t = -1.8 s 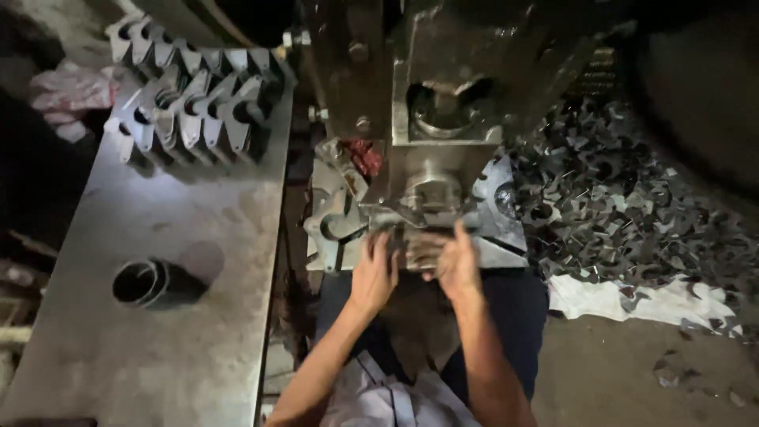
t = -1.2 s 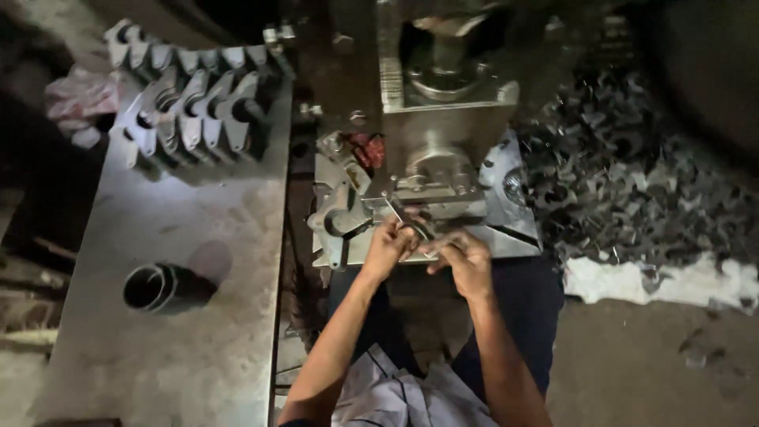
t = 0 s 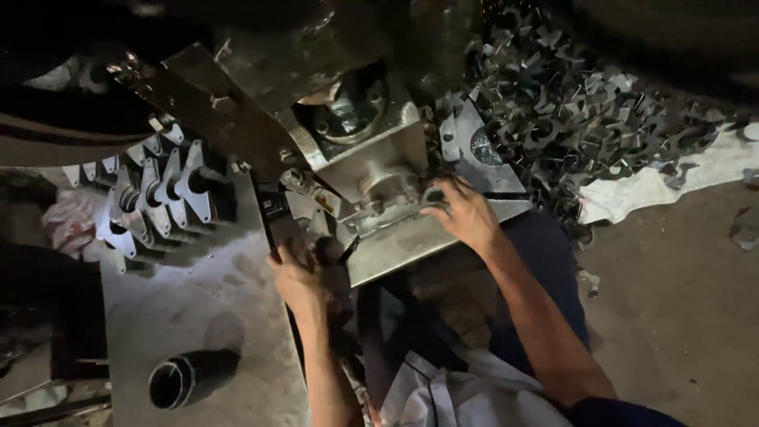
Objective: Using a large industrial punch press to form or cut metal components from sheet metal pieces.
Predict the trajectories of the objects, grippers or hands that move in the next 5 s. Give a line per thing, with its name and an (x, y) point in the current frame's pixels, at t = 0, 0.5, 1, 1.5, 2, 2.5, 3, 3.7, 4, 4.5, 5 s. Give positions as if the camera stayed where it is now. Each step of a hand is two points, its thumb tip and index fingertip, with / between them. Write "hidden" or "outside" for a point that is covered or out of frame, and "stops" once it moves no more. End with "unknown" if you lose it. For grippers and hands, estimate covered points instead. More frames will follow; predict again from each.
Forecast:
notched steel bracket plate: (425, 197) (409, 193) (423, 243) (405, 244) (398, 252) (403, 254) (527, 77) hidden hidden hidden hidden
notched steel bracket plate: (314, 243) (313, 233) (313, 225) (312, 217) (314, 218) (307, 217) (299, 200) (359, 194) (351, 193) (354, 172) (350, 168)
right hand: (424, 211)/(435, 183) (412, 223)/(406, 208) (415, 252)/(416, 243) (409, 241)/(413, 233) (397, 245)/(401, 238) (408, 245)/(411, 239) (525, 146)/(508, 143) (378, 199)/(370, 216) (372, 206)/(374, 220) (371, 174)/(375, 191) (365, 172)/(371, 190)

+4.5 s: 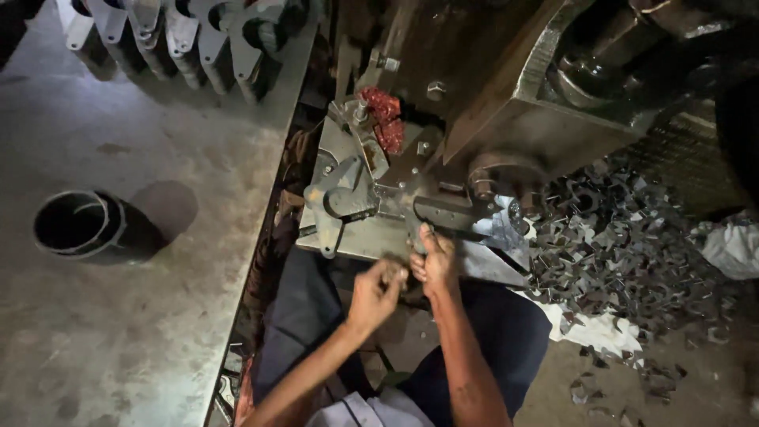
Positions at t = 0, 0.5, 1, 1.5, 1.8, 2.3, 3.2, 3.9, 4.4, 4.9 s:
notched steel bracket plate: (409, 211) (415, 210) (470, 236) (473, 227) (479, 241) (484, 238) hidden hidden hidden hidden
notched steel bracket plate: (323, 203) (323, 203) (323, 203) (323, 203) (323, 203) (332, 217) (392, 251) (402, 231) (434, 246) (406, 250)
left hand: (402, 272)/(399, 274) (413, 306)/(412, 305) (443, 246)/(450, 222) (446, 244)/(452, 232) (432, 296)/(439, 292) (368, 241)/(356, 222) (410, 249)/(405, 256) (405, 239)/(399, 249) (423, 273)/(419, 255) (417, 231)/(420, 231)
right hand: (425, 225)/(415, 242) (428, 223)/(419, 242) (494, 245)/(463, 247) (473, 257)/(466, 254) (473, 267)/(465, 254) (478, 261)/(469, 252) (588, 268)/(562, 257) (434, 247)/(430, 255) (478, 253)/(454, 261) (495, 264)/(473, 252)

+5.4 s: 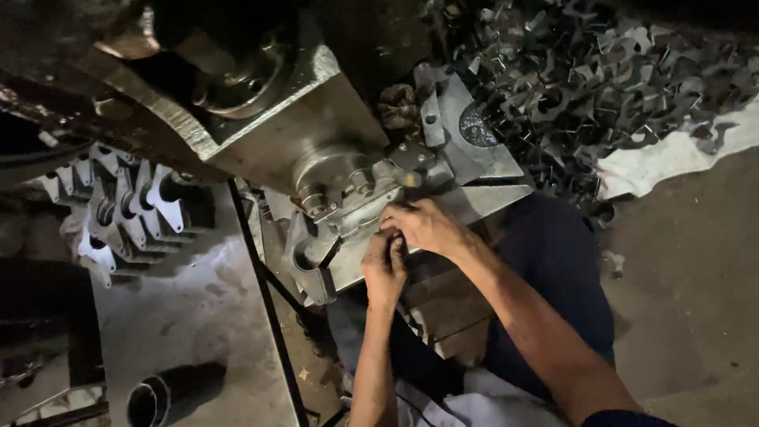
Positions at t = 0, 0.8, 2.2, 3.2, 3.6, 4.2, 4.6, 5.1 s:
notched steel bracket plate: (298, 259) (298, 259) (327, 215) (306, 212) (352, 183) (366, 187) (377, 179) (383, 180)
notched steel bracket plate: hidden hidden (275, 245) (275, 245) (275, 245) (275, 245) (275, 245) (299, 234)
left hand: (396, 239)/(396, 230) (388, 242)/(387, 233) (313, 225)/(321, 235) (314, 241)/(301, 233) (325, 201)/(318, 187) (368, 227)/(367, 215) (352, 235)/(351, 228) (293, 239)/(285, 256)
right hand: (394, 219)/(384, 216) (393, 200)/(396, 162) (341, 218)/(343, 231) (326, 196)/(316, 229) (377, 175)/(362, 172) (383, 207)/(369, 204) (398, 201)/(376, 199) (387, 190)/(392, 154)

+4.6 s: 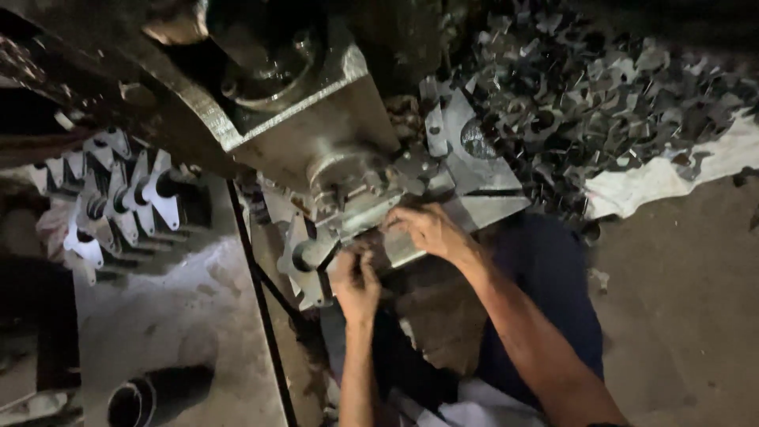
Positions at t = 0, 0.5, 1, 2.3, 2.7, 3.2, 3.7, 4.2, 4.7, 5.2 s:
notched steel bracket plate: (387, 199) (393, 202) (474, 201) hidden hidden hidden hidden hidden hidden hidden
notched steel bracket plate: (294, 260) (304, 252) (310, 270) (344, 228) (347, 211) (359, 229) (364, 219) (365, 210) (385, 188) (398, 233)
left hand: (361, 253)/(360, 246) (299, 256)/(290, 273) (298, 278)/(298, 285) (338, 265)/(315, 253) (327, 235)/(322, 228) (342, 248)/(344, 238) (355, 255)/(354, 247) (349, 253)/(349, 247) stops
right hand: (407, 221)/(387, 219) (399, 210)/(404, 177) (480, 188)/(481, 195) (369, 213)/(354, 236) (379, 212)/(362, 207) (374, 247)/(364, 245) (381, 236)/(366, 233) (380, 225)/(364, 219) (375, 201)/(378, 197) (400, 225)/(407, 219)

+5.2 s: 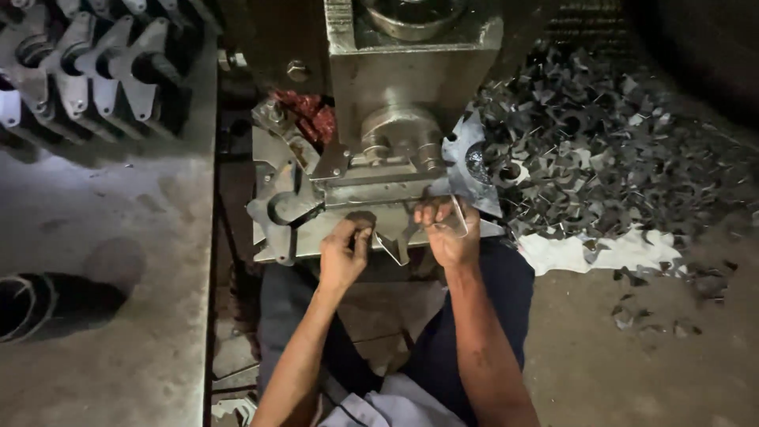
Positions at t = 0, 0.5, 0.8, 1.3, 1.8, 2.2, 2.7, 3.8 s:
notched steel bracket plate: (420, 231) (423, 231) (406, 244) (388, 249) (392, 260) (550, 152) hidden hidden
notched steel bracket plate: (267, 213) (267, 213) (267, 213) (267, 213) (267, 213) (267, 213) (277, 212) (354, 206)
left hand: (365, 231)/(366, 226) (368, 229)/(368, 223) (371, 231)/(370, 225) (367, 237)/(370, 230) (370, 232)/(370, 228) (367, 230)/(369, 223) (277, 203)/(256, 205) (344, 202)/(344, 217)
right hand: (434, 223)/(441, 221) (439, 224)/(445, 221) (427, 229)/(431, 229) (410, 233)/(410, 229) (410, 244)/(405, 245) (526, 207)/(515, 192) (370, 238)/(364, 247) (373, 212)/(370, 225)

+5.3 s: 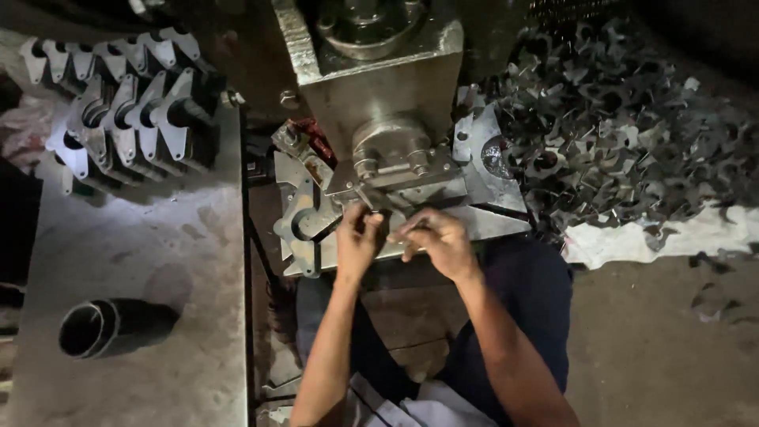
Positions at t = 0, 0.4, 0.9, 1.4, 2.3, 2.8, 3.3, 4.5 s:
notched steel bracket plate: (389, 213) (406, 201) (415, 194) (422, 178) hidden hidden hidden hidden
notched steel bracket plate: (292, 230) (292, 230) (292, 230) (305, 221) (353, 210) (353, 209) (366, 217) (388, 206)
left hand: (377, 216)/(377, 207) (389, 237)/(391, 228) (357, 234)/(357, 225) (303, 226)/(287, 242) (341, 203)/(348, 218) (343, 223)/(344, 231) (347, 241)/(332, 227) (376, 240)/(378, 234)
right hand: (417, 227)/(408, 226) (416, 219)/(406, 212) (423, 216)/(407, 207) (431, 194)/(426, 182) (373, 218)/(368, 229) (372, 209)/(367, 223) (394, 203)/(370, 232) (401, 231)/(388, 225)

